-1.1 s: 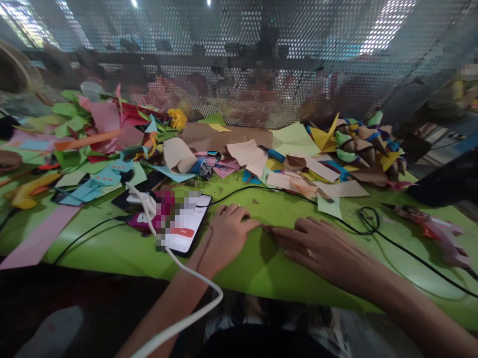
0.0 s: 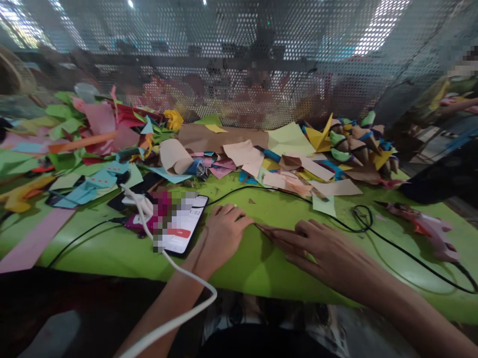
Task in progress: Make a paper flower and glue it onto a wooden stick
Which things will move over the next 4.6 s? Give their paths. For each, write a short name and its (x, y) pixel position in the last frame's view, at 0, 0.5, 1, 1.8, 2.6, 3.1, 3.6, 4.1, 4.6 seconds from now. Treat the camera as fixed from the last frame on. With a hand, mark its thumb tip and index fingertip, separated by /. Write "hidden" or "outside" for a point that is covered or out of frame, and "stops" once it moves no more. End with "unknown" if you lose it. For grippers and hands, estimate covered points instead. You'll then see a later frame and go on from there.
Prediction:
brown paper cone: (276, 237) (271, 233) (273, 236) (279, 238) (282, 241) (280, 238) (284, 220) (278, 177) (287, 183)
left hand: (242, 226)/(253, 223) (243, 224)/(251, 223) (243, 225)/(252, 222) (245, 226)/(257, 223) (245, 227)/(258, 224) (249, 229)/(258, 219) (273, 230)/(278, 207) (265, 183)/(266, 179) (279, 195)/(276, 181)
right hand: (285, 252)/(270, 232) (270, 247)/(262, 227) (276, 251)/(263, 228) (286, 257)/(269, 232) (291, 260)/(275, 236) (305, 241)/(295, 228) (296, 214)/(287, 216) (293, 182)/(288, 179) (297, 181)/(295, 188)

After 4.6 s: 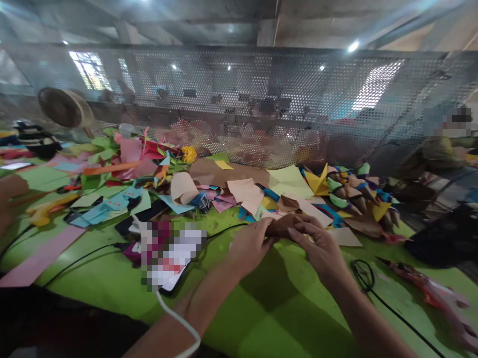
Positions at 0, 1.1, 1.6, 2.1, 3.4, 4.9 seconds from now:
brown paper cone: (281, 227) (286, 229) (288, 231) (287, 229) (282, 235) (283, 236)
left hand: (273, 237)/(272, 222) (276, 241)/(273, 231) (277, 241)/(277, 228) (275, 239)/(280, 216) (273, 237)/(282, 220) (278, 249)/(281, 224)
right hand: (289, 227)/(288, 233) (284, 232)/(288, 236) (282, 232)/(284, 234) (287, 227)/(283, 226) (284, 236)/(281, 231) (294, 234)/(292, 222)

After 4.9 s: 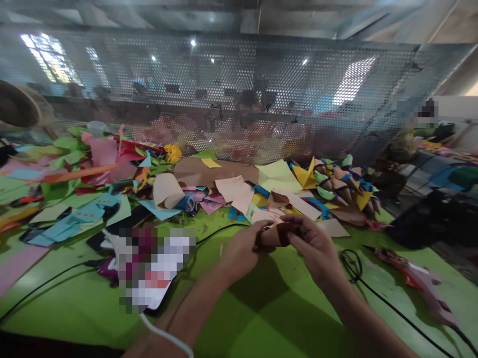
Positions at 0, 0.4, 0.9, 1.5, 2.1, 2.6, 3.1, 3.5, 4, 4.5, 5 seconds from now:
brown paper cone: (275, 236) (273, 240) (259, 222) (256, 218) (252, 216) (251, 216) (251, 213) (254, 216) (255, 217) (255, 219) (255, 224)
yellow-handled scissors: hidden hidden hidden hidden (334, 213) (326, 206) (301, 238) (295, 247) (295, 248) (302, 253) (309, 258)
beige paper strip: (303, 206) (303, 206) (303, 206) (303, 206) (328, 187) (311, 195) (289, 206) stops
left hand: (270, 249)/(272, 222) (268, 231)/(270, 250) (254, 218)/(252, 239) (246, 212)/(254, 235) (241, 208)/(260, 225) (242, 208)/(255, 226) (241, 208)/(253, 228) (246, 211)/(255, 229) (247, 212)/(255, 227) (246, 210)/(251, 234) (247, 212)/(254, 237)
right hand: (285, 233)/(283, 220) (283, 236)/(276, 223) (305, 209)/(304, 202) (307, 212)/(300, 204) (326, 198)/(327, 194) (321, 200)/(305, 207) (293, 247)/(283, 237) (277, 254)/(279, 244) (276, 253)/(279, 245) (281, 260)/(285, 247) (292, 267)/(294, 253)

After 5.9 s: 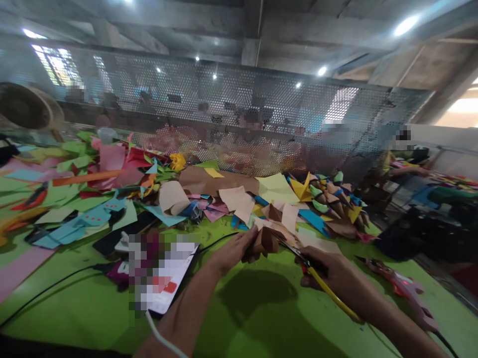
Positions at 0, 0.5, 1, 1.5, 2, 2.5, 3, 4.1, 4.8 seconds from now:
brown paper cone: (265, 241) (267, 234) (265, 233) (262, 230) (253, 225) (254, 216) (258, 218) stops
yellow-handled scissors: (311, 268) (316, 268) (315, 269) (320, 262) (302, 248) (292, 250) (284, 249) (288, 252) (298, 249)
left hand: (260, 226)/(258, 252) (273, 249)/(267, 226) (272, 243)/(272, 229) (269, 241)/(264, 226) (262, 234)/(251, 223) (254, 223)/(258, 225) (257, 226)/(259, 222) stops
right hand: (296, 277)/(295, 261) (300, 273)/(301, 261) (298, 273)/(300, 260) (301, 261)/(303, 255) (289, 248)/(289, 246) (278, 248)/(282, 248) (272, 247)/(276, 251) (275, 247)/(282, 254) (283, 244)/(285, 247)

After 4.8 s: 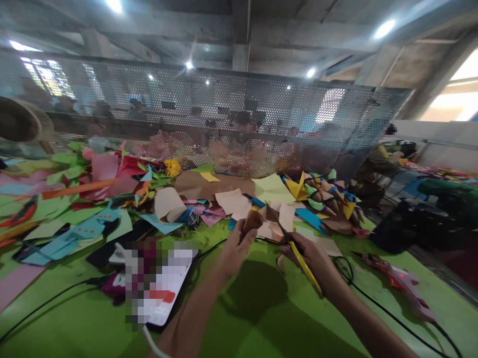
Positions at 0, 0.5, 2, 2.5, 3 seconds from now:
brown paper cone: (252, 222) (243, 221) (265, 241) (258, 240) (250, 238)
yellow-handled scissors: (295, 249) (304, 213) hidden (289, 222) (289, 222)
curled beige paper sheet: (170, 204) (170, 204) (170, 204) (162, 203) (183, 180)
left hand: (256, 229)/(256, 225) (255, 231)/(249, 220) (255, 247)/(257, 243) unknown
right hand: (281, 244)/(283, 247) (306, 216)/(300, 205) (277, 226)/(277, 226) (161, 224)/(166, 195) (191, 178)/(190, 178)

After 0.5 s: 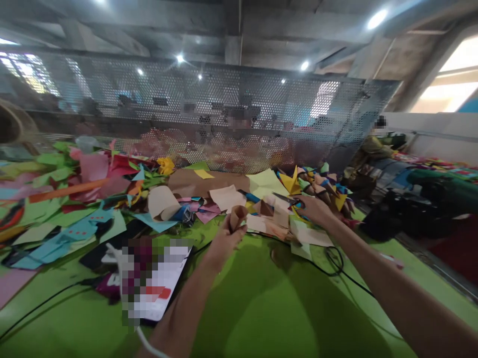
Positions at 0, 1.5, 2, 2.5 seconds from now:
brown paper cone: (237, 217) (259, 235) (252, 234) (244, 233)
yellow-handled scissors: (297, 206) hidden (281, 215) (281, 215)
curled beige paper sheet: (163, 202) (163, 202) (156, 203) (176, 179)
left hand: (248, 225)/(243, 215) (249, 242)/(252, 237) unknown
right hand: (299, 209)/(293, 199) (270, 220)/(270, 220) (155, 223)/(159, 194) (182, 176)/(183, 176)

